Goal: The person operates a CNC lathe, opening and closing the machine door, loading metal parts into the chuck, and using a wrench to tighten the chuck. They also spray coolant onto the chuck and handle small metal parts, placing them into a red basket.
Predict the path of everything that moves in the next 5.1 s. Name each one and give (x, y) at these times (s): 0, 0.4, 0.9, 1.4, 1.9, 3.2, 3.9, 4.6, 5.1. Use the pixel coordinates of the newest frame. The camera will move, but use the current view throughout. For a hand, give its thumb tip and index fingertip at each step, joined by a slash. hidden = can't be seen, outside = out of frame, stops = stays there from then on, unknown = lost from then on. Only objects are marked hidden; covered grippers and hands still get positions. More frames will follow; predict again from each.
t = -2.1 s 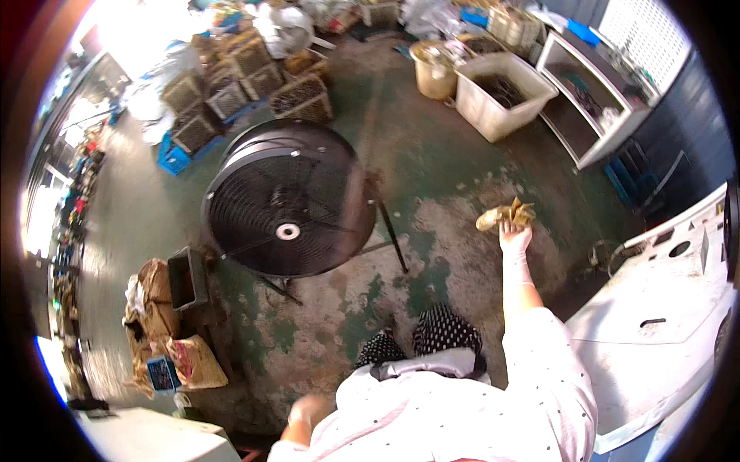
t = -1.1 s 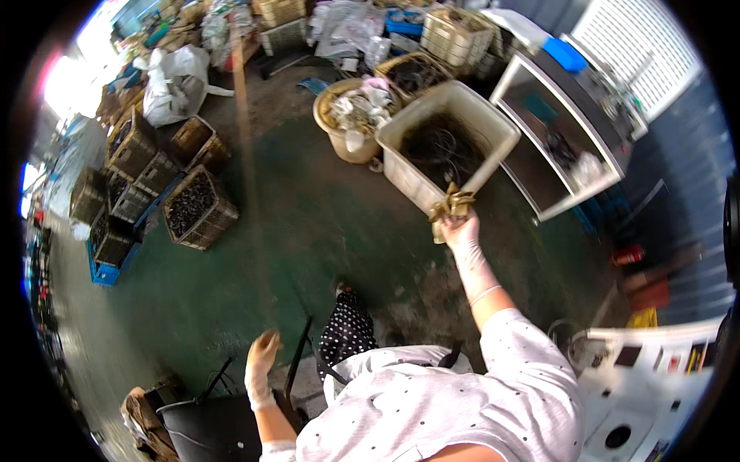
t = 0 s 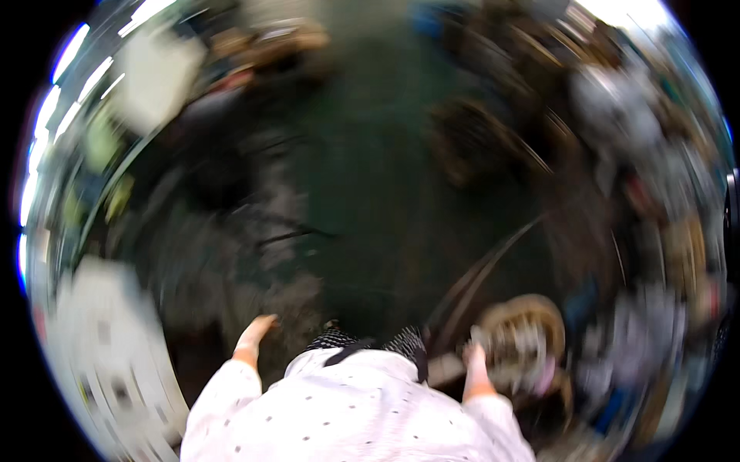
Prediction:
left hand: (276, 311)/(279, 317) (245, 348)/(252, 349) (189, 312)/(194, 311) (149, 275)/(155, 275) (136, 237)/(140, 238) (100, 172)/(97, 168) (106, 133)/(104, 132) stops
right hand: (481, 323)/(475, 325) (411, 215)/(409, 220) (190, 236)/(193, 242) (153, 232)/(156, 234) (173, 169)/(176, 173) (119, 134)/(120, 132) (106, 134)/(109, 134) stops

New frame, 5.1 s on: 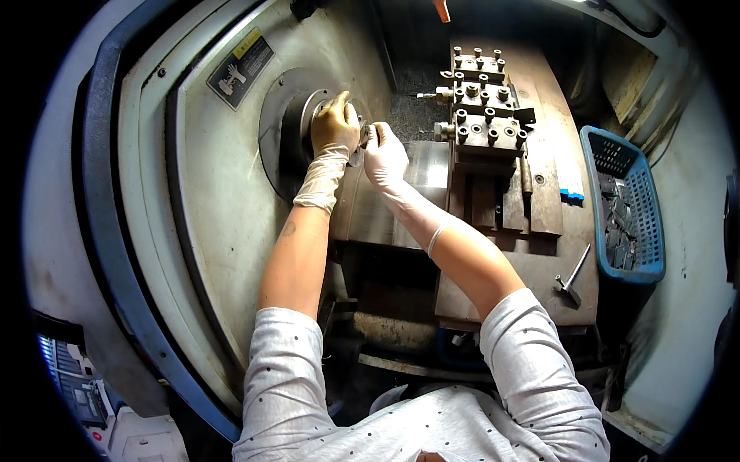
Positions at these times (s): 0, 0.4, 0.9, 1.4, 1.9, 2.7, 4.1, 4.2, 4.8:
L-shaped hex key: (367, 139) (376, 146) (377, 141) (378, 140) (378, 142) (376, 159) (380, 118) (390, 159) (388, 135)
left hand: (348, 104)/(346, 93) (340, 105)/(338, 93) (373, 99)/(360, 94) (364, 99)/(356, 101) (374, 101)/(363, 106) (349, 109)/(344, 97) (364, 99)/(362, 100) (363, 94)/(361, 95) (353, 111)/(350, 97)
right hand: (371, 128)/(374, 130) (366, 167)/(364, 170) (366, 155)/(365, 158) (370, 164)/(376, 161) (372, 162)/(380, 158) (362, 191)/(372, 196) (391, 142)/(380, 135) (398, 157)/(386, 150) (385, 158)/(375, 168)

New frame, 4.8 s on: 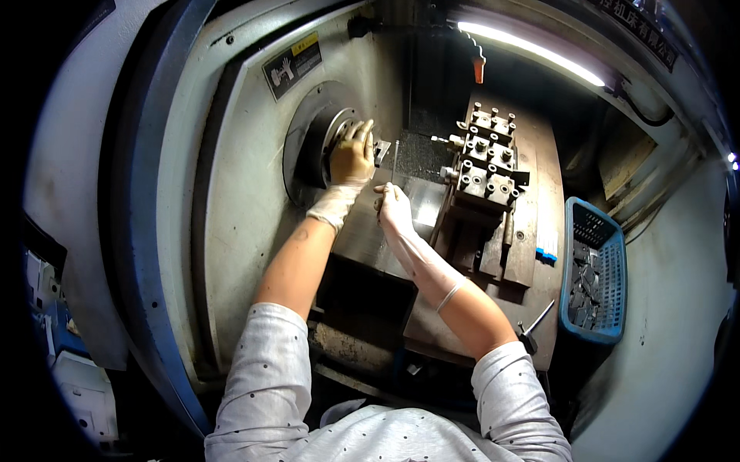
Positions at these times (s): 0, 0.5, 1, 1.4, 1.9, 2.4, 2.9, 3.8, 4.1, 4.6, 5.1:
L-shaped hex key: (394, 164) (387, 177) (393, 179) (395, 174) (391, 173) (400, 188) (345, 222) hidden hidden hidden hidden
round steel lathe chuck: (345, 141) (339, 139) (342, 139) (342, 140) (340, 139) (341, 140) (338, 138) (338, 171) stops
left hand: (371, 133)/(372, 120) (377, 127)/(373, 125) (377, 129)/(375, 127) (377, 127)/(375, 125) (376, 127)/(374, 127) (378, 126)/(375, 125) (374, 126)/(372, 123) (341, 301)/(339, 297) (362, 307)/(357, 302) (365, 293)/(363, 291) (363, 290)/(361, 288)
right hand: (386, 184)/(374, 191) (397, 198)/(395, 199) (410, 204)/(412, 202) (421, 200)/(421, 194) (416, 190)/(417, 190) (394, 187)/(392, 182) (372, 188)/(367, 182) (595, 388)/(592, 372) (614, 399)/(615, 383) (575, 418)/(573, 409) (565, 418)/(563, 410)

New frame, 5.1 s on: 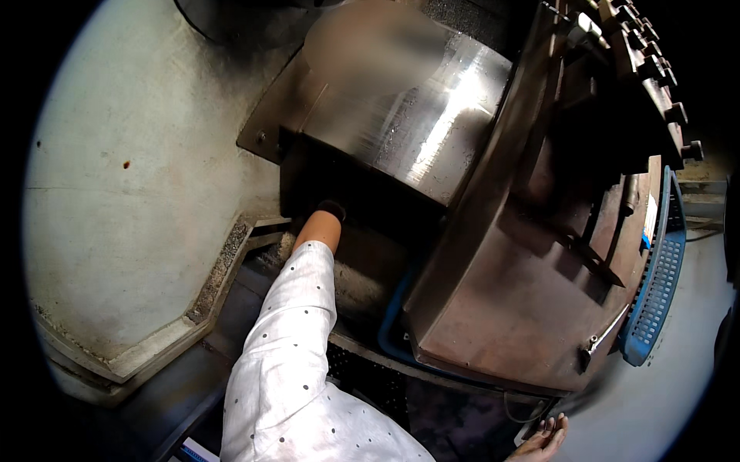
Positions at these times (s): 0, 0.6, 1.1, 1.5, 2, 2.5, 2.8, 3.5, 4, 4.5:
L-shaped hex key: hidden (305, 214) (380, 187) outside (402, 52) (398, 58) (426, 35) hidden hidden hidden
left hand: (353, 184)/(351, 181) (339, 215)/(342, 212) (391, 136)/(397, 142) outside outside outside outside (387, 25)/(391, 27) (395, 25)/(394, 24) (393, 2)/(415, 2)
right hand: (565, 431)/(565, 419) (595, 411)/(599, 387) (416, 46)/(398, 43) outside outside/(419, 0) outside outside outside outside outside

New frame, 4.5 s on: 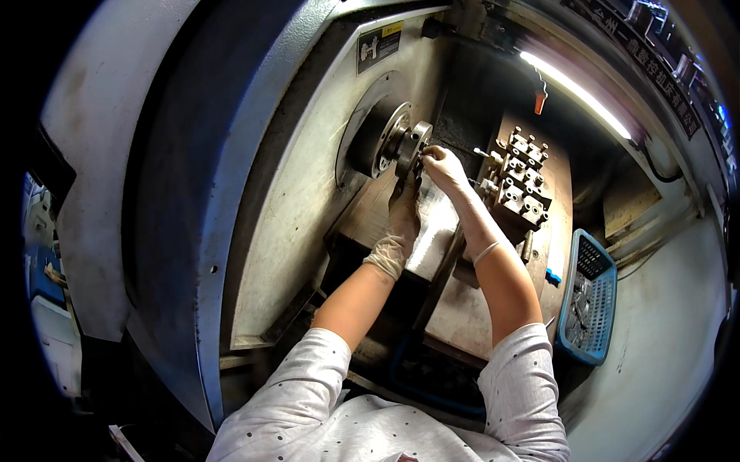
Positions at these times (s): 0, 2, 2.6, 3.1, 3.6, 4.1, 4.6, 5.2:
L-shaped hex key: hidden (444, 265) (423, 287) (401, 166) (395, 169) (431, 223) (531, 445) (515, 438)
round steel lathe chuck: (397, 141) (391, 140) (381, 133) (388, 135) (396, 135) (404, 135) (394, 143) (394, 143)
small flat metal plate: hidden hidden hidden hidden hidden (416, 162) (579, 308) hidden
left hand: (408, 176)/(417, 171) (400, 150)/(402, 164) (365, 135)/(389, 141) (397, 150)/(368, 162) (403, 157)/(411, 126) (415, 158)/(420, 139) (576, 319)/(586, 305) (426, 371)/(430, 356)
right hand: (425, 158)/(424, 154) (451, 225)/(445, 225) (447, 218)/(439, 220) (397, 159)/(395, 165) (397, 164)/(394, 165) (438, 216)/(433, 211) (555, 456)/(553, 447) (533, 423)/(529, 417)

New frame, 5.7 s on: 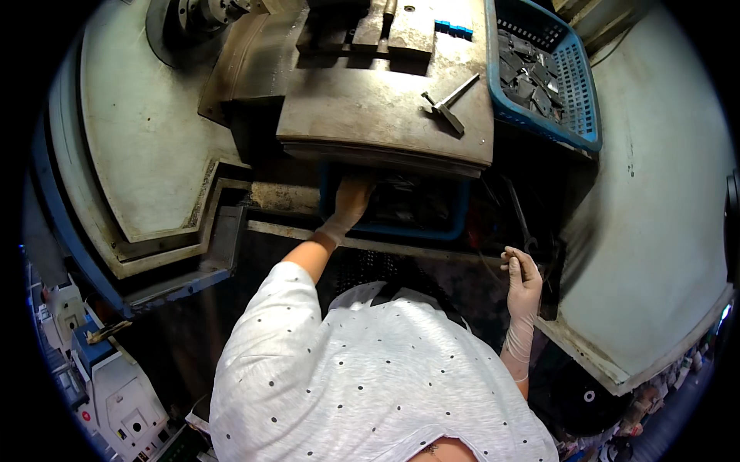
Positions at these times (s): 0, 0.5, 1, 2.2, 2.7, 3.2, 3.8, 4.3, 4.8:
L-shaped hex key: (490, 268) hidden hidden (348, 177) (223, 26) (225, 28) (245, 42) (275, 49) (270, 40)
small flat metal plate: hidden (253, 165) (216, 81) (224, 19) hidden hidden hidden hidden hidden
left hand: (372, 182)/(371, 174) (246, 168)/(254, 161) (213, 95)/(212, 75) outside (225, 6)/outside (227, 3)/outside (235, 10)/outside (241, 8)/outside (242, 6)/outside
right hand: (512, 257)/(507, 249) (374, 215)/(370, 210) (369, 194)/(366, 188) (339, 136)/(329, 129) (222, 26)/(232, 5) (227, 30)/(233, 10) (246, 27)/(250, 39) (269, 3)/(271, 9) (263, 7)/(263, 4)

